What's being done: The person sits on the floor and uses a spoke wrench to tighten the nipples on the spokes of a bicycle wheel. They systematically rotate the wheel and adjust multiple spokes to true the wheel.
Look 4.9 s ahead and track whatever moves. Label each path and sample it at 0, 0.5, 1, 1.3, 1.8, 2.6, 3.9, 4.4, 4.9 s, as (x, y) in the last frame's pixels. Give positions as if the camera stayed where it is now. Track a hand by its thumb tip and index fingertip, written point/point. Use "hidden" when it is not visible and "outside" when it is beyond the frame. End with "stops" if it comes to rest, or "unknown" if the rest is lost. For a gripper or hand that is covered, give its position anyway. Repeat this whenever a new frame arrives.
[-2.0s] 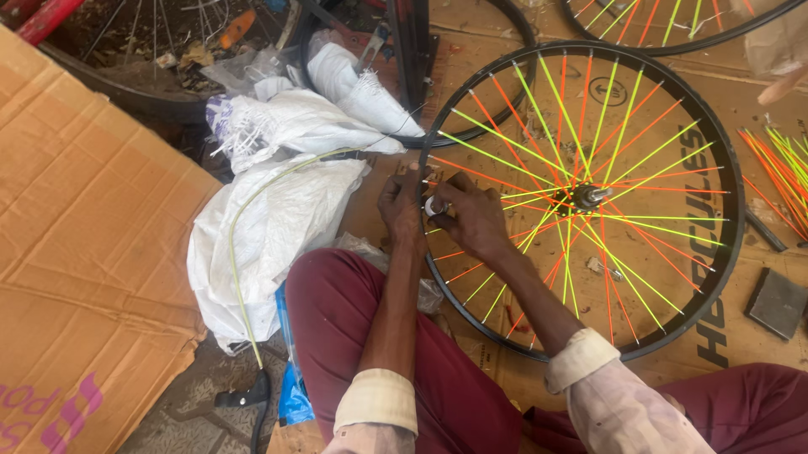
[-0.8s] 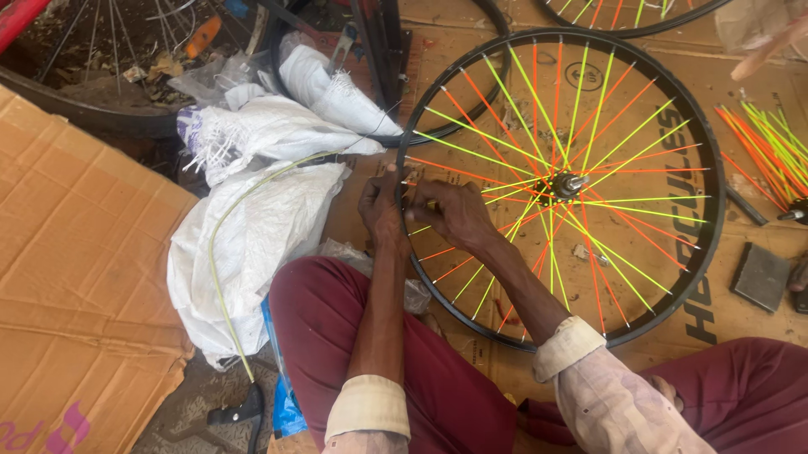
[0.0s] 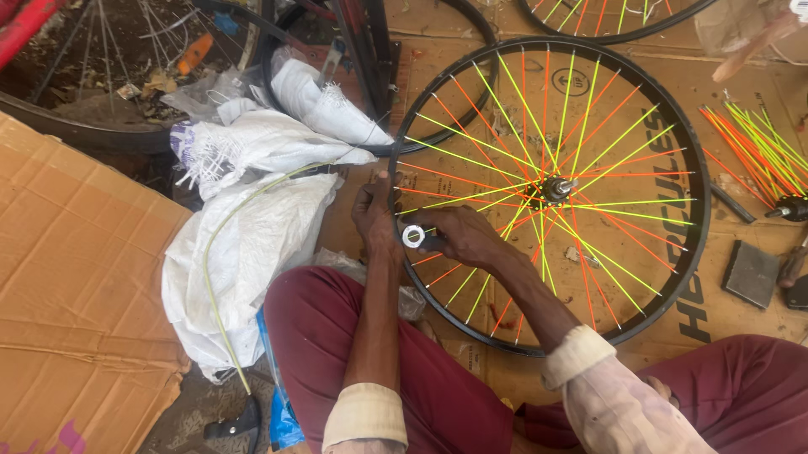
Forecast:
round silver spoke wrench: (413, 236) (414, 239) (410, 239) (411, 238) (415, 238) (414, 238) (416, 239) (428, 232) (426, 262)
right hand: (417, 246)/(411, 229) (413, 246)/(418, 228) (413, 246)/(414, 231) (412, 247)/(410, 226) (417, 247)/(419, 228) (416, 248)/(419, 231) (416, 251)/(415, 228) (428, 250)/(426, 222) (430, 270)/(434, 252)

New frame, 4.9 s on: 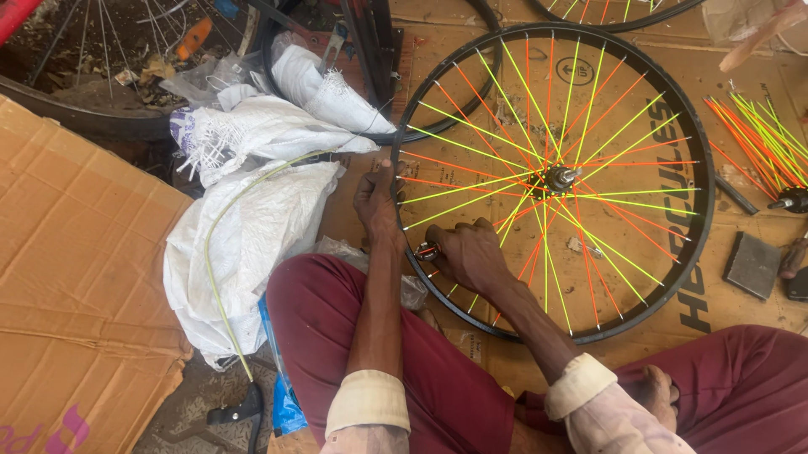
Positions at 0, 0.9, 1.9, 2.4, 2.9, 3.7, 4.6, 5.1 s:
round silver spoke wrench: (427, 252) (415, 218) (419, 216) (419, 216) (419, 216) (414, 215) (388, 159) (399, 158)
left hand: (387, 162)/(391, 177) (387, 161)/(390, 177) (395, 158)/(406, 166) (396, 157)/(405, 163) (394, 159)/(403, 164) (408, 207)/(401, 209) (377, 158)/(375, 147) (384, 153)/(389, 142)
right hand: (432, 260)/(435, 242) (427, 259)/(422, 240) (409, 166)/(415, 155) (412, 169)/(419, 165) (411, 170)/(423, 169) (465, 168)/(472, 170) (427, 185)/(431, 150) (398, 177)/(402, 144)

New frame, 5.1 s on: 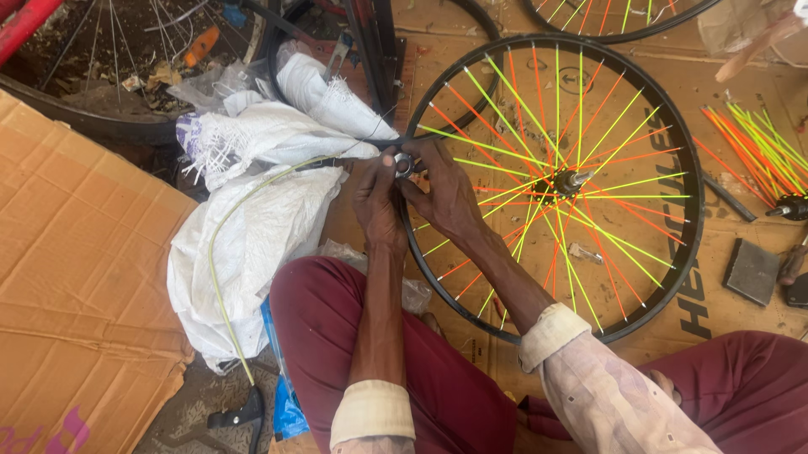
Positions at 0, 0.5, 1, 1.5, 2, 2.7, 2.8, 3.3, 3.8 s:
round silver spoke wrench: (401, 164) (439, 186) (417, 180) (416, 179) (431, 205) (417, 205) stops
left hand: (387, 159)/(391, 148) (390, 166)/(393, 185) (394, 163)/(399, 184) (395, 166)/(402, 182) (394, 162)/(397, 186) stops
right hand: (401, 183)/(405, 150) (441, 199)/(442, 171) (418, 188)/(428, 177) (413, 195)/(420, 184) (431, 218)/(431, 200) (413, 221)/(421, 201) (418, 216)/(425, 200) (419, 217)/(426, 200) (416, 219)/(421, 205)

